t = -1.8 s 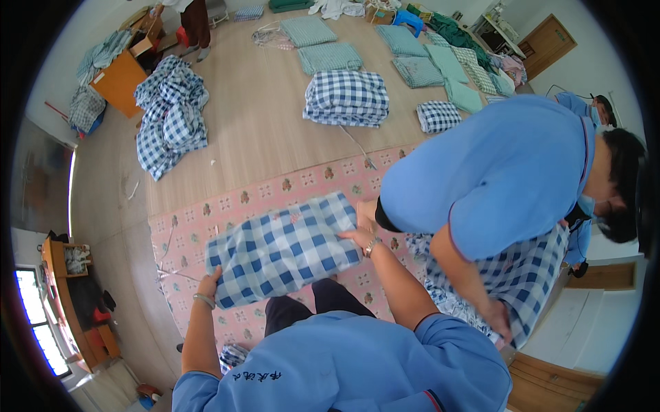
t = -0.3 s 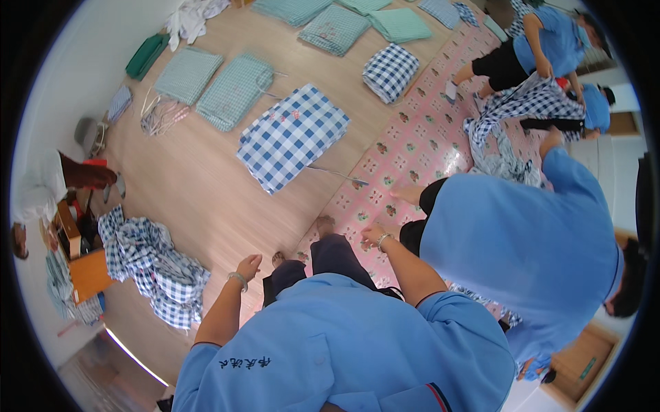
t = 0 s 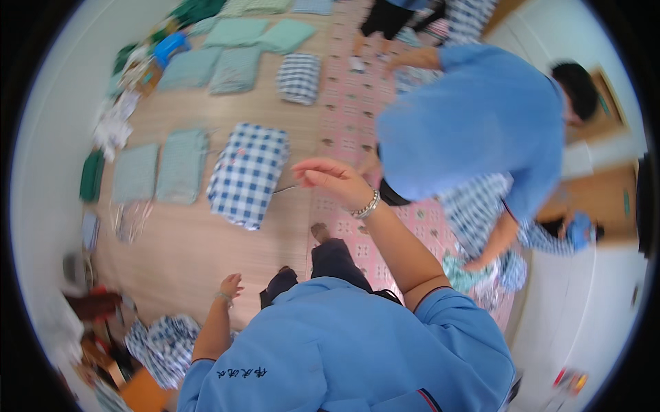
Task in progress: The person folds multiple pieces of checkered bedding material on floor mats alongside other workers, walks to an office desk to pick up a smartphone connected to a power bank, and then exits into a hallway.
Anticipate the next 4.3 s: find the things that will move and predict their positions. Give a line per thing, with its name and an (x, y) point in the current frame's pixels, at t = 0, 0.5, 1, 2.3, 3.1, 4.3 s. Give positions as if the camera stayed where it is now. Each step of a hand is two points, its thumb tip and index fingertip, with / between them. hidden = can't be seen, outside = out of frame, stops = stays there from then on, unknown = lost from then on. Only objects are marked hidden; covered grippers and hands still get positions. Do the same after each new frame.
left hand: (239, 274)/(240, 275) (257, 275)/(254, 274) (376, 305)/(370, 301) (474, 270)/(468, 268) (492, 212)/(486, 213) (499, 203)/(498, 205)

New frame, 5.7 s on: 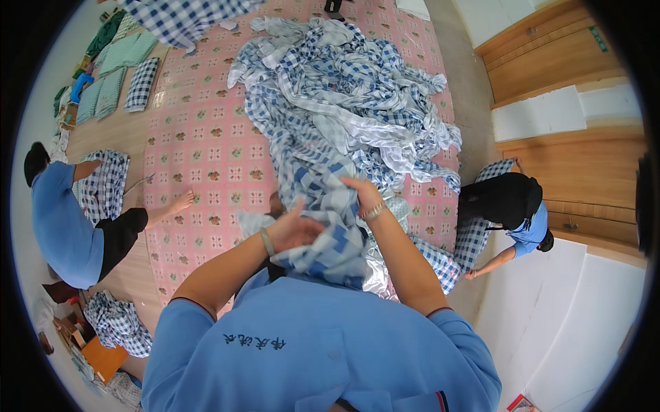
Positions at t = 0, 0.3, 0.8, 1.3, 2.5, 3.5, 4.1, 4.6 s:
blue and white checkered sheet: (320, 211) (295, 228) (255, 296) (215, 354) (202, 362) (257, 298) (203, 337) (172, 324)
left hand: (308, 204)/(330, 230) (275, 189)/(302, 187) (239, 326)/(257, 322) (231, 379)/(237, 373) (152, 330)/(158, 320) (173, 301)/(180, 296) (103, 312)/(106, 299) (76, 286)/(79, 272)
right hand: (344, 179)/(334, 177) (311, 341)/(297, 329) (309, 270)/(317, 253) (229, 295)/(239, 275) (507, 407)/(520, 385) (430, 335)/(433, 327) (435, 312)/(432, 301) (534, 269)/(521, 253)

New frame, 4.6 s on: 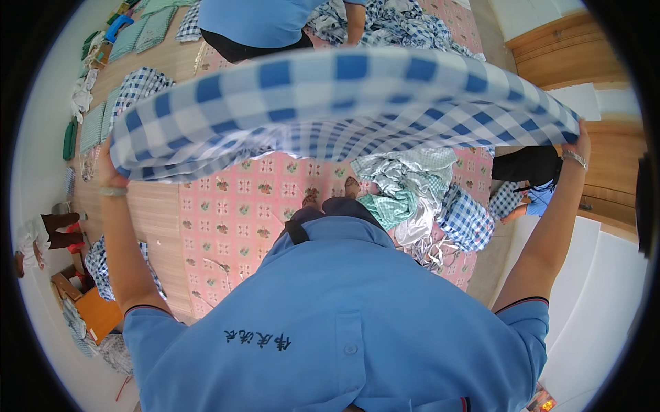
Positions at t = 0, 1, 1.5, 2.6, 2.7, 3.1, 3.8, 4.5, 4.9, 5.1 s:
blue and white checkered sheet: (340, 103) (253, 216) (145, 232) (277, 214) (268, 216) (258, 205) (277, 219) (268, 220) (251, 211) (242, 218)
left hand: (111, 136)/(122, 125) (100, 254)/(101, 248) outside (245, 344)/(246, 342) (232, 335)/(234, 332) (221, 286)/(224, 297) (311, 244)/(318, 244) (300, 244)/(303, 239) (259, 267)/(262, 262) (228, 266)/(235, 264)
right hand: (580, 117)/(570, 112) (343, 40)/(338, 45) outside (389, 96)/(391, 99) (364, 95)/(365, 92) (290, 118)/(291, 105) (262, 203)/(262, 199) (255, 188)/(261, 188) (267, 170)/(268, 168) (257, 158)/(258, 156)

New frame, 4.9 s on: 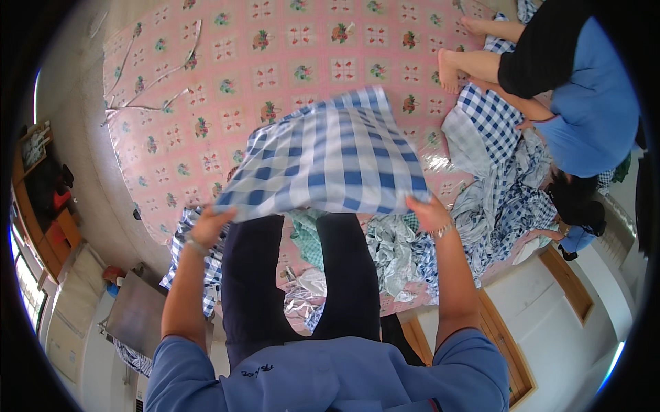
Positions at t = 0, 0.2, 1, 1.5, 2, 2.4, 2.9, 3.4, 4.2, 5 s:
blue and white checkered sheet: (325, 165) (317, 170) (336, 46) (310, 137) (309, 114) (309, 130) (315, 153) hidden hidden hidden
left hand: (225, 208)/(233, 199) (200, 170)/(210, 170) (237, 87)/(238, 92) (232, 181)/(234, 184) (256, 116)/(234, 112) (256, 130)/(258, 135) (191, 170)/(206, 166) unknown
right hand: (409, 202)/(405, 189) (436, 198)/(431, 184) (410, 126)/(410, 126) (368, 201)/(368, 205) (372, 127)/(394, 121) (366, 144)/(362, 144) (441, 198)/(426, 187) unknown

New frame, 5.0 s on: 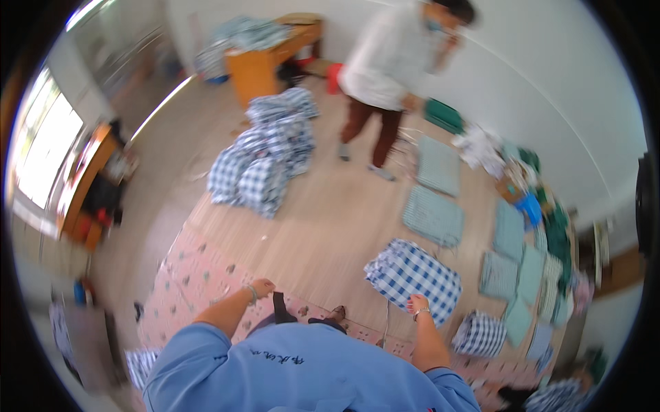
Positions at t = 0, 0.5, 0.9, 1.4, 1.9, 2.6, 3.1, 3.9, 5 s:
left hand: (275, 286)/(272, 286) (203, 333)/(208, 334) (184, 352)/(187, 353) (176, 288)/(179, 291) (187, 318)/(195, 319) (139, 332)/(143, 332) (118, 323)/(122, 323) (97, 369)/(100, 371) (79, 244)/(81, 245)
right hand: (411, 295)/(410, 296) (221, 272)/(223, 271) (57, 294)/(57, 303) (38, 171)/(37, 177) (28, 197)/(25, 206) (66, 250)/(70, 254) (71, 278)/(74, 278) (76, 298)/(78, 298) (80, 196)/(82, 195)

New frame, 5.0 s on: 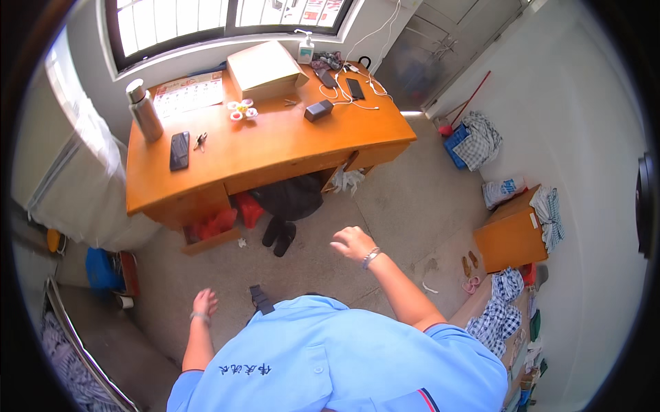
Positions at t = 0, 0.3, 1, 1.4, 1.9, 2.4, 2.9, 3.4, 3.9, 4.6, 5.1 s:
left hand: (208, 294)/(209, 293) (225, 225)/(226, 223) (264, 222)/(262, 226) (271, 234)/(269, 238) (273, 228)/(271, 232) (278, 265)/(277, 267) (289, 339)/(287, 337) (334, 373)/(333, 370) (329, 401)/(327, 396) outside outside
right hand: (335, 245)/(338, 240) (349, 191)/(354, 187) (319, 87)/(332, 80) (317, 83)/(328, 75) (317, 84)/(327, 75) (325, 87)/(337, 76) (279, 155)/(276, 140) (259, 239)/(260, 236) (175, 300)/(178, 298) outside outside

